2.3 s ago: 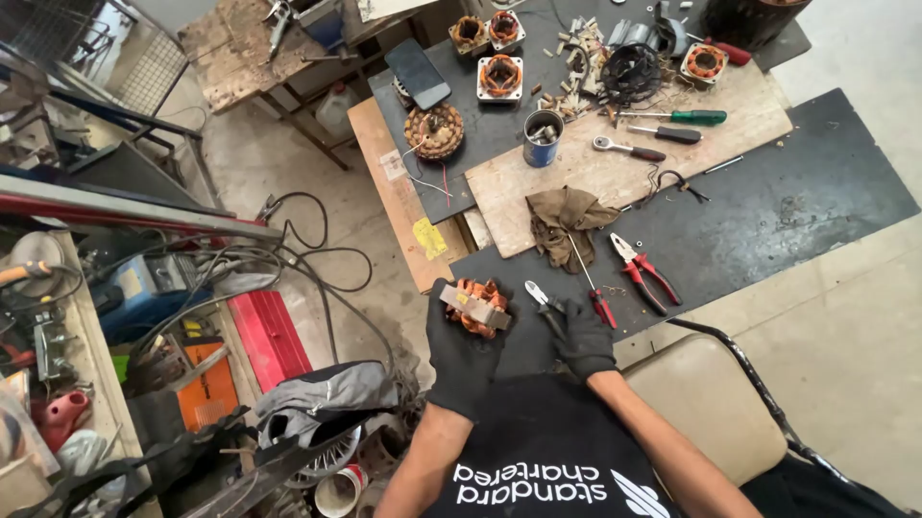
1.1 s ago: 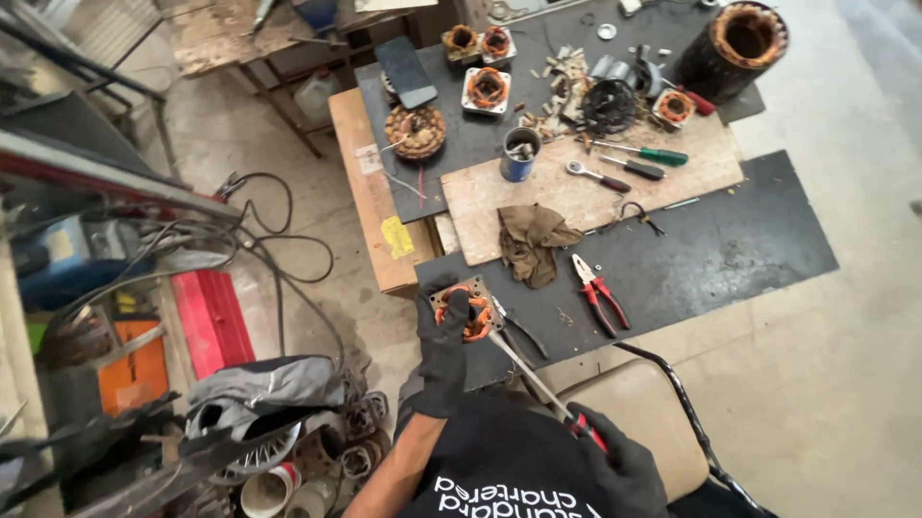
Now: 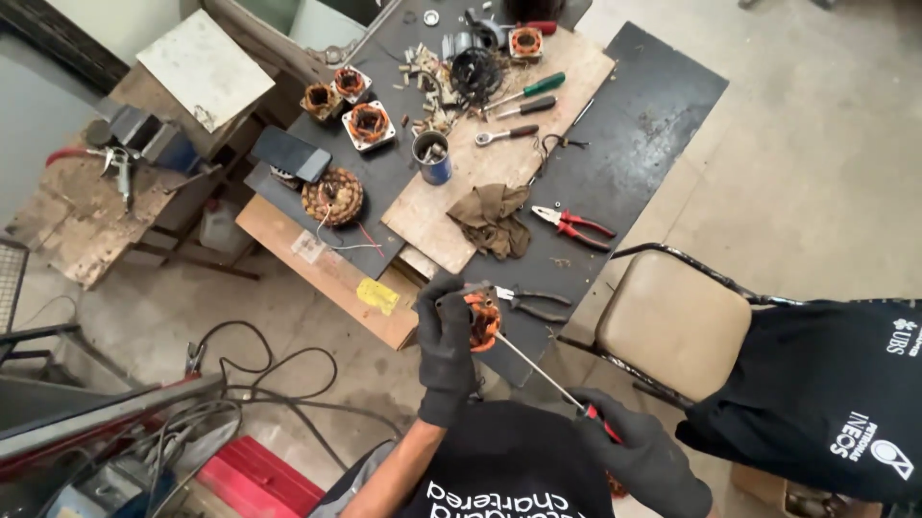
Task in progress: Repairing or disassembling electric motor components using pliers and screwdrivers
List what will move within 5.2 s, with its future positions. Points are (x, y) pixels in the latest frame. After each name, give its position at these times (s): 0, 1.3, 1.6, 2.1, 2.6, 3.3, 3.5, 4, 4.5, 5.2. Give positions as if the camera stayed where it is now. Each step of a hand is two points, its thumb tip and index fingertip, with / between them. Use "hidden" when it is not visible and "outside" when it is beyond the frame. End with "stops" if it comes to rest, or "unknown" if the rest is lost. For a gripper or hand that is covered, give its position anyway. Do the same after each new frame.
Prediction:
small stator with copper windings: (477, 317) (520, 280) (502, 283) (504, 300) (498, 299) (437, 299) (440, 304) (439, 291) (470, 299) (496, 332)
red-handled screwdriver: (579, 406) (599, 349) (585, 350) (555, 346) (551, 352) (567, 267) (543, 253) (536, 260) stops
red-handled combination pliers: (566, 223) (566, 223) (566, 223) (566, 223) (566, 223) (566, 223) (566, 223) (581, 209) (555, 293) (561, 376)
left hand: (450, 300)/(456, 287) (486, 256)/(517, 260) (484, 264)/(500, 268) (503, 301)/(487, 275) (498, 298)/(482, 281) (419, 293)/(430, 281) (421, 305)/(431, 290) (428, 294)/(405, 290) (468, 308)/(438, 281) (474, 329)/(477, 285)
right hand: (586, 422)/(569, 397) (577, 355)/(573, 348) (563, 353)/(567, 345) (547, 348)/(545, 346) (539, 342)/(542, 357) (565, 289)/(564, 261) (553, 267)/(548, 251) (580, 224)/(590, 227) (596, 334)/(559, 308) (622, 396)/(554, 382)

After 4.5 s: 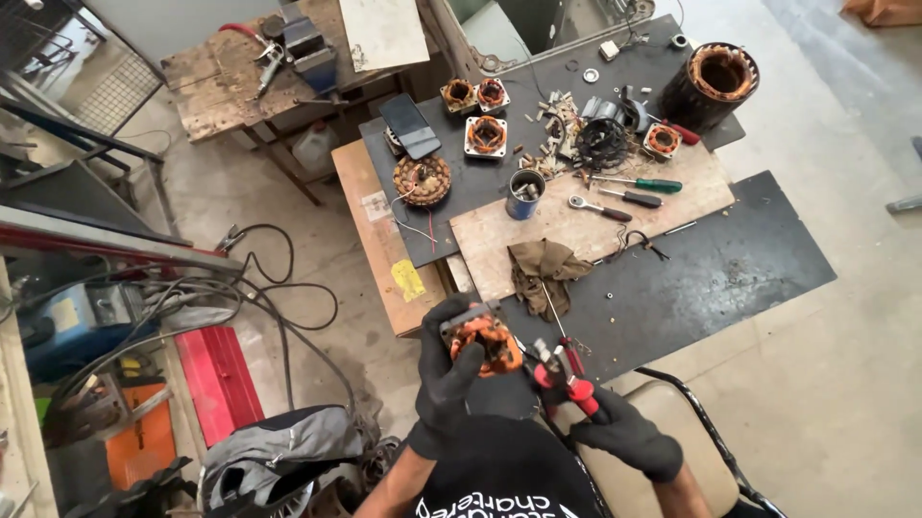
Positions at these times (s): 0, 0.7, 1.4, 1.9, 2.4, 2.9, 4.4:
small stator with copper windings: (483, 340) (489, 383) (492, 348) (513, 342) (517, 326) (518, 348) (535, 358)
red-handled combination pliers: (559, 377) (521, 460) (542, 416) (559, 414) (567, 385) (554, 402) (579, 406)
left hand: (476, 347)/(464, 307) (471, 369)/(495, 332) (481, 334)/(497, 302) (501, 331)/(512, 299) (507, 328)/(508, 287) (503, 334)/(516, 303) (523, 331)/(528, 327)
right hand: (575, 432)/(555, 388) (567, 507)/(513, 453) (556, 473)/(550, 402) (591, 476)/(549, 414) (587, 451)/(557, 390) (586, 472)/(552, 436) (585, 426)/(579, 397)

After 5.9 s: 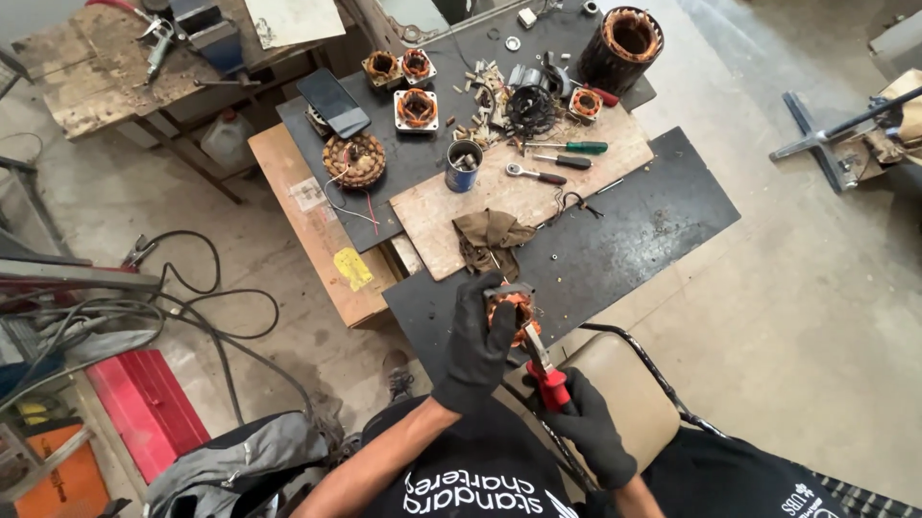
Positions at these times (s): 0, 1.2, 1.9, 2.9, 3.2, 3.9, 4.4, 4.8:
small stator with copper windings: (511, 315) (461, 410) (466, 413) (457, 411) (461, 408) (463, 411) (465, 414) (472, 414)
red-handled combination pliers: (546, 374) (445, 458) (450, 452) (427, 445) (432, 441) (460, 437) (446, 453) (445, 456)
left hand: (504, 303)/(497, 277) (487, 371)/(474, 340) (472, 381)/(479, 342) (464, 378)/(472, 343) (469, 378)/(478, 340) (471, 380)/(478, 344) (474, 381)/(482, 346) (485, 382)/(488, 345)
right hand: (543, 415)/(541, 385) (433, 467)/(430, 471) (445, 466)/(451, 455) (418, 462)/(431, 437) (422, 453)/(435, 432) (457, 442)/(462, 426) (430, 464)/(462, 449) (420, 475)/(440, 461)

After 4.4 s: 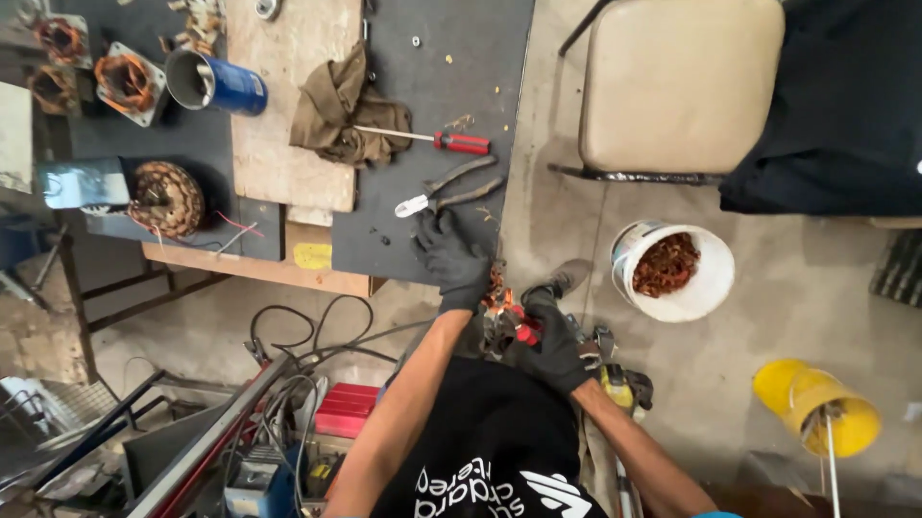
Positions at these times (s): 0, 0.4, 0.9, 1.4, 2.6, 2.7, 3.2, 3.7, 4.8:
left hand: (477, 252)/(449, 218) (481, 248)/(448, 216) (480, 250)/(450, 220) (479, 249)/(451, 219) (471, 258)/(448, 221) (476, 256)/(450, 220) (481, 248)/(450, 215) (482, 233)/(454, 219) (478, 245)/(449, 216)
right hand: (513, 344)/(531, 304) (506, 368)/(512, 341) (515, 346)/(522, 319) (510, 350)/(521, 323) (494, 332)/(498, 303) (499, 335)/(507, 302) (517, 343)/(527, 334) (510, 339)/(519, 320) (506, 334)/(515, 328)

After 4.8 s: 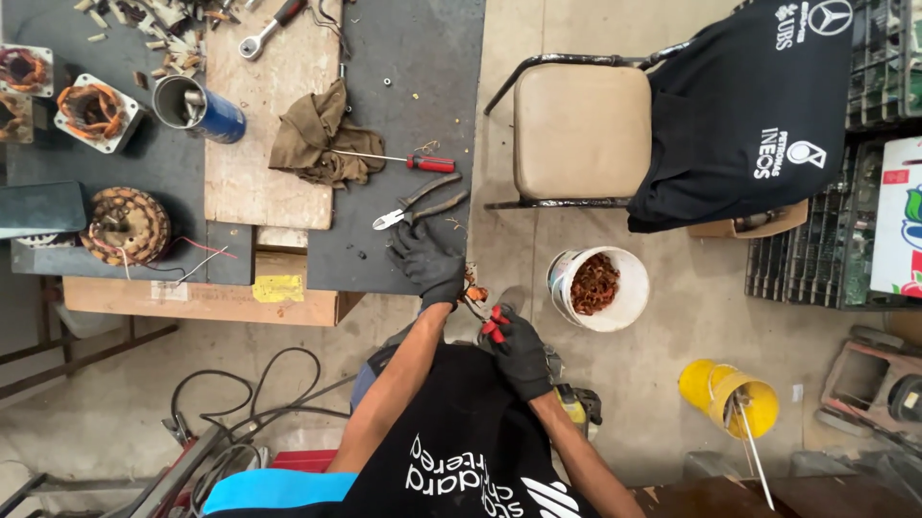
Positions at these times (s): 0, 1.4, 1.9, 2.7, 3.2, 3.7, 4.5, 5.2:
small stator with copper windings: (471, 285) (462, 289) (461, 285) (447, 284) (458, 283) (461, 279) (430, 267) (404, 256)
red-handled combination pliers: (491, 322) (480, 328) (476, 318) (615, 330) (661, 322) (649, 317) (536, 246) (485, 167)
clump of copper wire: hidden hidden hidden (610, 308) (653, 310) hidden hidden hidden
left hand: (449, 252)/(422, 227) (444, 257)/(420, 233) (443, 255)/(421, 230) (426, 249)/(406, 224) (433, 251)/(417, 228) (433, 239)/(422, 228) (466, 236)/(461, 251) (365, 234)/(374, 249)
right hand: (482, 330)/(488, 325) (476, 344)/(475, 316) (472, 319)/(467, 300) (606, 343)/(615, 347) (662, 336)/(662, 330) (663, 341)/(649, 332) (540, 273)/(545, 281) (487, 202)/(486, 190)

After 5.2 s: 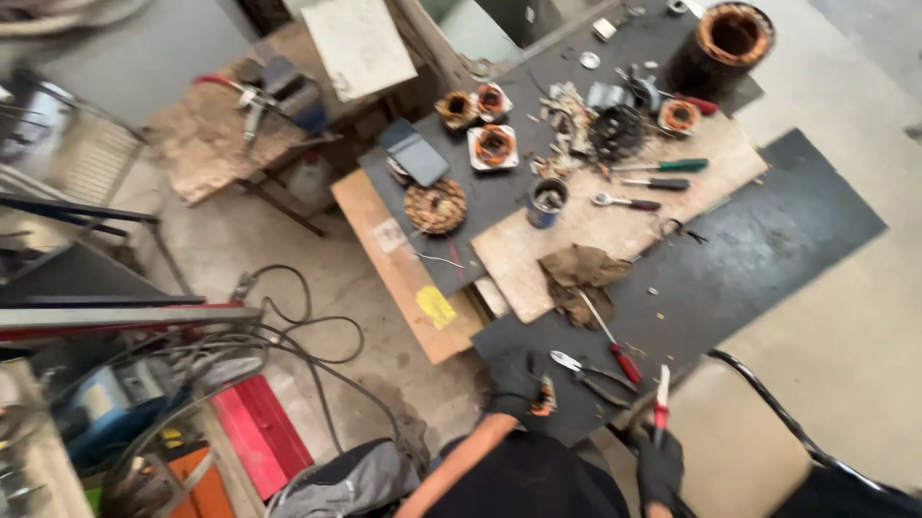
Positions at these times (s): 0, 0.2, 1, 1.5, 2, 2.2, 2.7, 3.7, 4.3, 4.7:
small stator with copper windings: (543, 396) (534, 400) (542, 389) (526, 376) stops
red-handled combination pliers: (661, 411) (677, 364) (674, 327) stops
black-handled cutting pliers: (582, 371) (582, 371) (584, 374) (584, 403) (562, 404) (557, 400) (560, 393) stops
left hand: (539, 356)/(531, 369) (518, 346)/(508, 346) (554, 412)/(541, 372) (528, 374)/(526, 347) (520, 381)/(524, 356) (519, 382)/(523, 353) (517, 378)/(520, 352) (540, 407)/(503, 351) (529, 400)/(503, 358) (538, 393)/(513, 369)
right hand: (638, 434)/(642, 424) (661, 386)/(674, 391) (590, 396)/(596, 360) (578, 424)/(581, 403) (584, 433)/(568, 408) (569, 442)/(555, 400) (585, 419)/(563, 393) (556, 400)/(557, 372) stops

